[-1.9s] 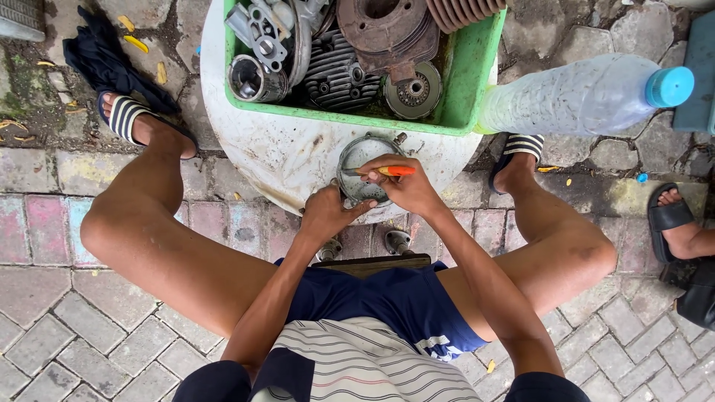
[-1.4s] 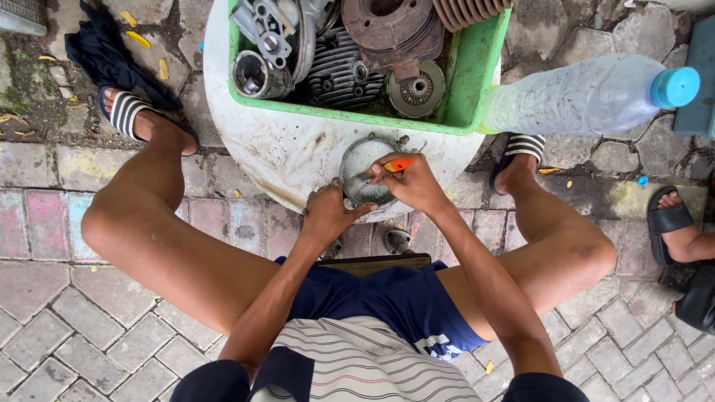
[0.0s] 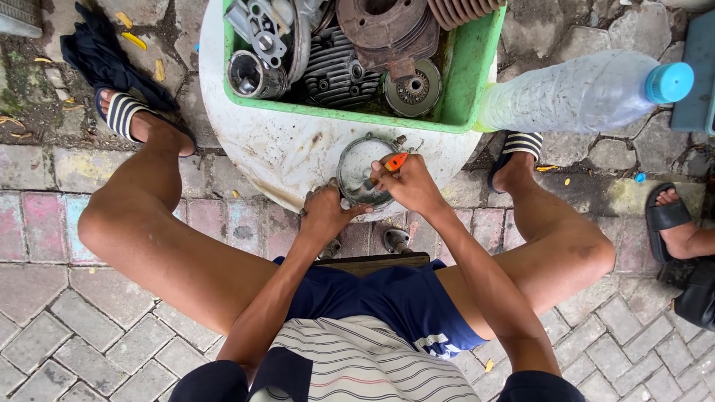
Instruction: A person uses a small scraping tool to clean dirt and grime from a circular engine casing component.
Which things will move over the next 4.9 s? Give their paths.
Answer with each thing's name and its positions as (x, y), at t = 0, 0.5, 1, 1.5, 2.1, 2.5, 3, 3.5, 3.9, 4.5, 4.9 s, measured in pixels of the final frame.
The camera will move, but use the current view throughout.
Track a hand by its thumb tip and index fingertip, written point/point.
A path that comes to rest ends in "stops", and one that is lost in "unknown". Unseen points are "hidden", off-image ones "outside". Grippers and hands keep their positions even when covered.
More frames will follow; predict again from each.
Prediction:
round gray metal engine casing: (368, 173) (367, 174) (357, 169) (355, 166) (366, 179) (370, 185) stops
small orange-handled cleaning tool: (384, 171) (391, 170) (392, 169) (402, 166) (395, 171) (388, 176) (379, 179) (383, 185) (384, 180) (385, 183) (386, 188)
left hand: (370, 211)/(337, 189) (364, 209)/(334, 183) (347, 202)/(317, 175) (363, 206)/(325, 186) (367, 205)/(338, 200) (376, 212)/(342, 201) (379, 216)/(349, 225) (378, 217)/(348, 224) (373, 220)/(341, 208) stops
right hand: (374, 168)/(375, 181) (380, 171)/(384, 182) (378, 165)/(379, 174) (386, 163)/(381, 163) (383, 170)/(380, 168) (373, 175)/(364, 169) (367, 185)/(358, 184) (369, 191)/(363, 191) (373, 185)/(366, 185) (374, 180)/(373, 188) (373, 190)/(364, 190)

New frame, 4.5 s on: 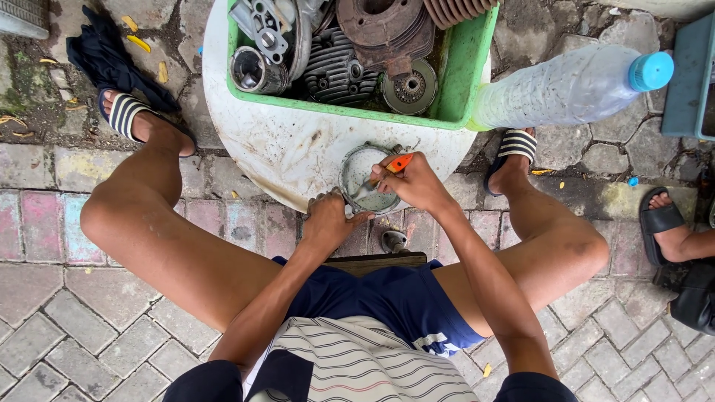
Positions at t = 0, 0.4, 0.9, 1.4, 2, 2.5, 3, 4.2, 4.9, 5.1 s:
small orange-handled cleaning tool: (383, 175) (384, 179) (409, 164) (404, 163) (377, 188) (384, 180) (391, 182) (409, 160) (387, 179) (390, 173)
left hand: (374, 218)/(339, 204) (374, 216)/(338, 208) (353, 217)/(319, 212) (362, 214)/(325, 195) (363, 203)/(334, 197) (367, 206)/(334, 188) (368, 207)/(331, 186) (366, 211)/(327, 183) (375, 219)/(339, 195) (372, 219)/(334, 194)
right hand: (372, 171)/(371, 181) (371, 181)/(363, 181) (394, 167)/(386, 164) (390, 165)/(386, 161) (368, 193)/(355, 180) (368, 183)/(359, 174) (369, 180)/(359, 180) (394, 153)/(392, 156) (381, 185)/(368, 172) (374, 177)/(370, 166)

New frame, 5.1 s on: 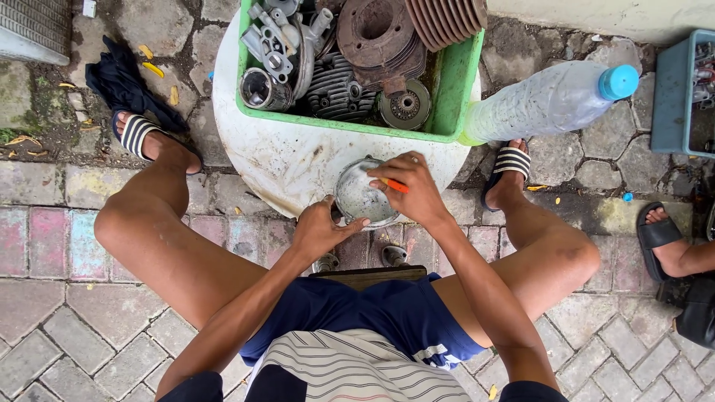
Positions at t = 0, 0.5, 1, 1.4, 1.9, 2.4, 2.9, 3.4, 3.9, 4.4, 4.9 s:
small orange-handled cleaning tool: (387, 182) (386, 185) (399, 171) (388, 174) (391, 178) (386, 187) (394, 184) (392, 184) (394, 177) stops
right hand: (371, 186)/(367, 176) (366, 193)/(360, 189) (383, 169)/(386, 167) (376, 174)/(370, 171) (371, 174)/(371, 183) (366, 178)/(369, 196) (368, 176)/(371, 191) (369, 176)/(372, 181) (374, 173)/(373, 171) (371, 168)/(370, 170) (378, 168)/(373, 165)

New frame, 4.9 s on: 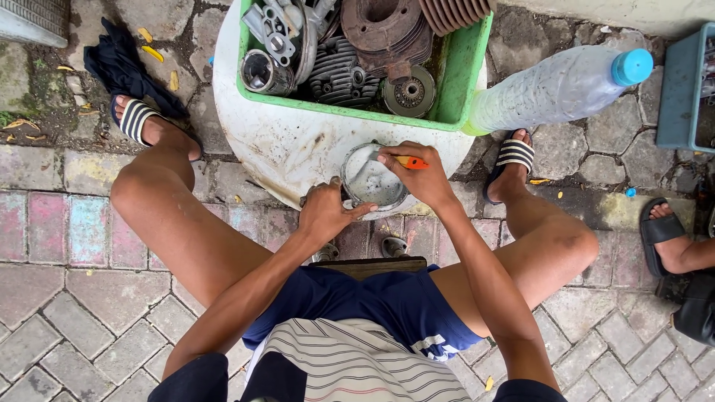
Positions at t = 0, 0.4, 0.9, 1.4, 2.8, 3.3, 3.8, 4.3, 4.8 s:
round gray metal engine casing: (373, 180) (369, 175) (360, 168) (357, 165) (365, 166) (363, 162) (369, 165) stops
small orange-handled cleaning tool: (399, 161) (386, 175) (405, 171) (397, 169) (387, 176) (387, 180) (377, 181) (393, 183) (384, 187)
left hand: (378, 210)/(341, 191) (374, 207)/(336, 187) (361, 206)/(325, 189) (357, 207)/(318, 173) (359, 205)/(323, 167) (366, 204)/(328, 174) (372, 195)/(335, 173) (372, 195)/(335, 167) (370, 203)/(335, 176)
right hand: (380, 155)/(375, 152) (367, 178)/(359, 171) (394, 174)/(390, 177) (385, 168)/(380, 163) (366, 171)/(374, 185) (373, 166)/(376, 170) (361, 188)/(355, 176) (382, 193)/(374, 173) (374, 199)/(367, 182)

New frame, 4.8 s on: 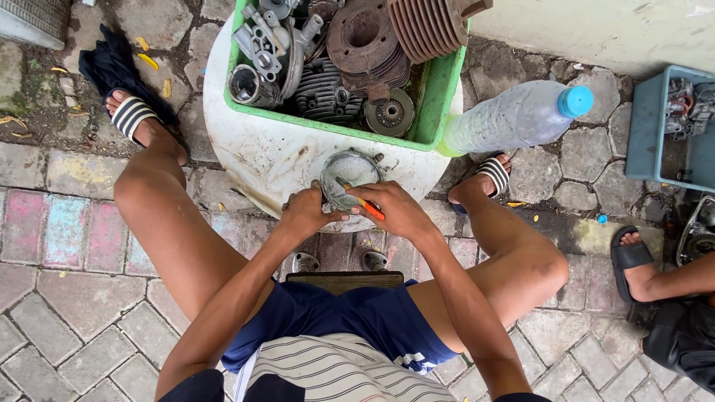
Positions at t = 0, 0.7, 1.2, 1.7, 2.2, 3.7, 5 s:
round gray metal engine casing: (350, 182) (338, 188) (338, 186) (322, 174) (328, 175) (340, 175) (342, 173)
small orange-handled cleaning tool: (361, 200) (346, 202) (350, 188) (345, 185) (341, 173) (347, 171) (361, 172)
left hand: (349, 215)/(318, 188) (336, 225)/(305, 194) (335, 219)/(304, 203) (311, 181)/(289, 180) (320, 191)/(296, 178) (324, 195)/(309, 178) (321, 195)/(307, 177)
right hand: (351, 210)/(345, 194) (338, 209)/(332, 194) (346, 194)/(342, 185) (337, 190)/(332, 176) (336, 178)/(333, 168) (343, 168)/(331, 168) (350, 164)/(349, 177)

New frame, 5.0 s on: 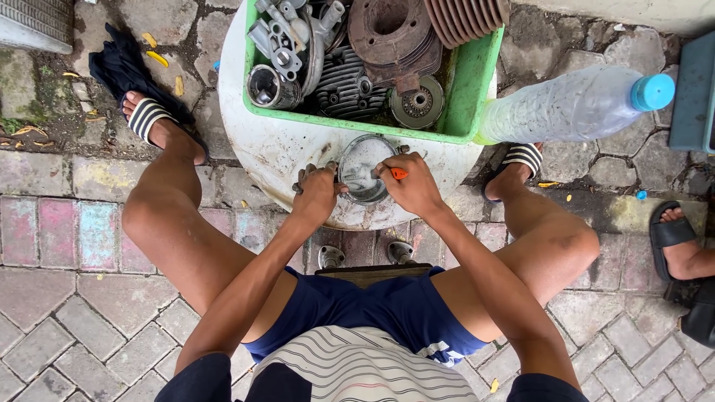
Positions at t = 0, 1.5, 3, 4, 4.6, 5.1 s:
right hand: (379, 165)/(377, 178) (383, 165)/(382, 163) (367, 175)/(361, 166) (381, 156)/(375, 162) (375, 163)/(368, 170) (367, 166)/(362, 179)

